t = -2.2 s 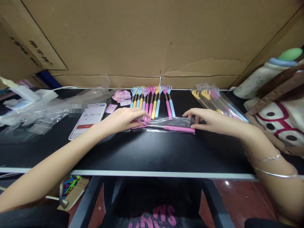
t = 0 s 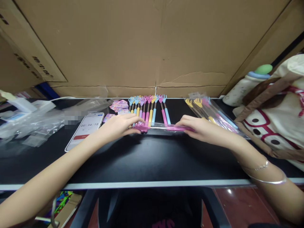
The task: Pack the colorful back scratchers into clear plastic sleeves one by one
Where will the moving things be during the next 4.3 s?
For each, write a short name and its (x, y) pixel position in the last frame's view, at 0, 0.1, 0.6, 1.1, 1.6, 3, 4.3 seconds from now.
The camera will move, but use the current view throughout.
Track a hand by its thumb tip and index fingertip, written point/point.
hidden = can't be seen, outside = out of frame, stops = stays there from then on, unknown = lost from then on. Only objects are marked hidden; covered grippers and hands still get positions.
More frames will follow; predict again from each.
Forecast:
pink back scratcher in clear sleeve: (162, 128) (164, 125) (215, 101) (213, 114) (214, 113) (206, 117) (206, 117)
left hand: (141, 130)/(141, 124) (140, 130)/(139, 122) (137, 127)/(139, 125) (136, 126)/(140, 123) (136, 126)/(140, 123) (135, 126)/(138, 125) (85, 106)/(81, 107)
right hand: (184, 130)/(175, 130) (190, 127)/(181, 127) (226, 119)/(224, 113) (227, 121)/(229, 114) (225, 118)/(231, 113) (179, 118)/(177, 119) (186, 127)/(181, 126)

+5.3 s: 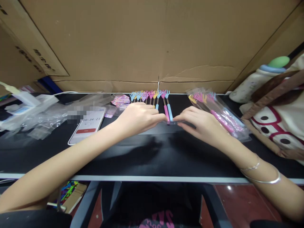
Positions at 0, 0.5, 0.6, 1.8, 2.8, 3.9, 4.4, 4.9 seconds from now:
clear plastic sleeve: (154, 125) (155, 118) (155, 119) (156, 121) (154, 120) (156, 121) (158, 119) (161, 116)
left hand: (161, 118)/(161, 120) (141, 112)/(143, 112) (141, 112)/(142, 111) (140, 114)/(140, 115) (141, 116)/(139, 117) (140, 117)/(139, 117) (142, 117)/(142, 117) (142, 118)/(143, 118)
right hand: (180, 123)/(174, 121) (185, 120)/(182, 120) (184, 120)/(181, 120) (180, 125)/(176, 122) (185, 128)/(175, 122) (185, 123)/(178, 121) (188, 115)/(188, 113) (201, 100)/(203, 98)

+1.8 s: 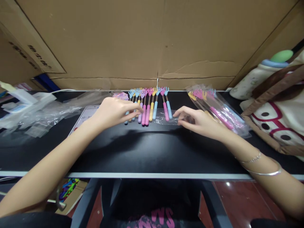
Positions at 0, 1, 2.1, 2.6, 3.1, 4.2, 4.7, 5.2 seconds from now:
clear plastic sleeve: (154, 118) (153, 117) (154, 118) (157, 116) (160, 113) (166, 90) (173, 114) (148, 114)
left hand: (138, 111)/(138, 112) (139, 113)/(137, 114) (139, 114)/(138, 114) (140, 114)/(141, 114) (140, 115)/(142, 115) (141, 111)/(140, 109) (151, 127)/(153, 124) (154, 124)/(151, 122)
right hand: (179, 122)/(175, 118) (184, 125)/(174, 119) (184, 120)/(177, 118) (187, 112)/(187, 109) (201, 95)/(203, 94) (187, 106)/(187, 103) (171, 119)/(171, 122) (168, 125)/(165, 125)

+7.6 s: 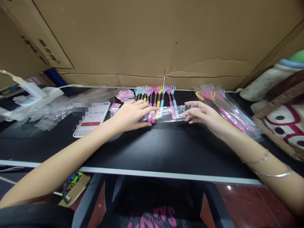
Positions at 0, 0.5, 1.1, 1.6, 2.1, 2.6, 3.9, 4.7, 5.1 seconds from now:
left hand: (151, 123)/(156, 109) (152, 120)/(158, 108) (151, 118)/(157, 108) (150, 117)/(156, 107) (152, 117)/(157, 105) (152, 116)/(156, 107) (152, 115)/(156, 109) (149, 122)/(151, 112) (147, 121)/(151, 112)
right hand: (186, 111)/(185, 105) (188, 109)/(184, 104) (189, 108)/(185, 105) (190, 108)/(185, 104) (198, 98)/(192, 105) (187, 111)/(179, 107) (190, 109)/(180, 108) (195, 103)/(185, 104) (195, 103)/(186, 104)

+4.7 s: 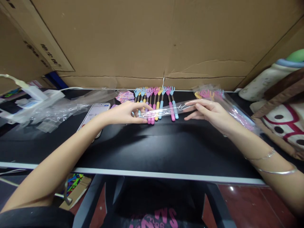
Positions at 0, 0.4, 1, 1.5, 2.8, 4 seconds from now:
left hand: (149, 122)/(151, 113) (146, 121)/(150, 113) (143, 121)/(147, 111) (141, 118)/(145, 110) (145, 116)/(149, 106) (145, 116)/(153, 107)
right hand: (193, 104)/(184, 105) (193, 103)/(185, 104) (197, 102)/(187, 103) (197, 102)/(186, 103) (198, 104)/(184, 107) (181, 121)/(173, 116)

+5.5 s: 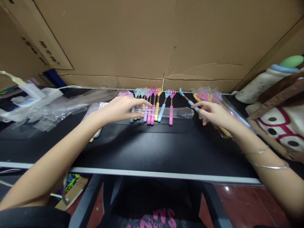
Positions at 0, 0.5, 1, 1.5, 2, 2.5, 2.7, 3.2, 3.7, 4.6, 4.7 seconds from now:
clear plastic sleeve: (154, 113) (152, 109) (153, 109) (152, 113) (153, 112) (153, 114) (153, 114) (153, 117) (154, 118) (154, 121) (154, 121)
blue back scratcher: (191, 103) (192, 94) (204, 87) (208, 91) (202, 102) (206, 115) (204, 116) (196, 119) (185, 119) (176, 120) (175, 120)
left hand: (144, 114)/(149, 107) (140, 113)/(145, 101) (139, 115)/(143, 106) (139, 116)/(143, 108) (138, 117)/(143, 108) (138, 118)/(141, 109) (138, 118)/(141, 109) (139, 119)/(143, 111) (142, 123)/(145, 113) (144, 127)/(149, 114) (144, 127)/(149, 115)
right hand: (196, 111)/(192, 109) (197, 102)/(197, 100) (196, 108)/(196, 100) (207, 96)/(204, 97) (203, 106)/(201, 105) (209, 118)/(205, 116) (207, 119)/(202, 118) (198, 122)/(194, 120) (187, 121)/(185, 120) (181, 122)/(180, 121) (182, 122)/(181, 121)

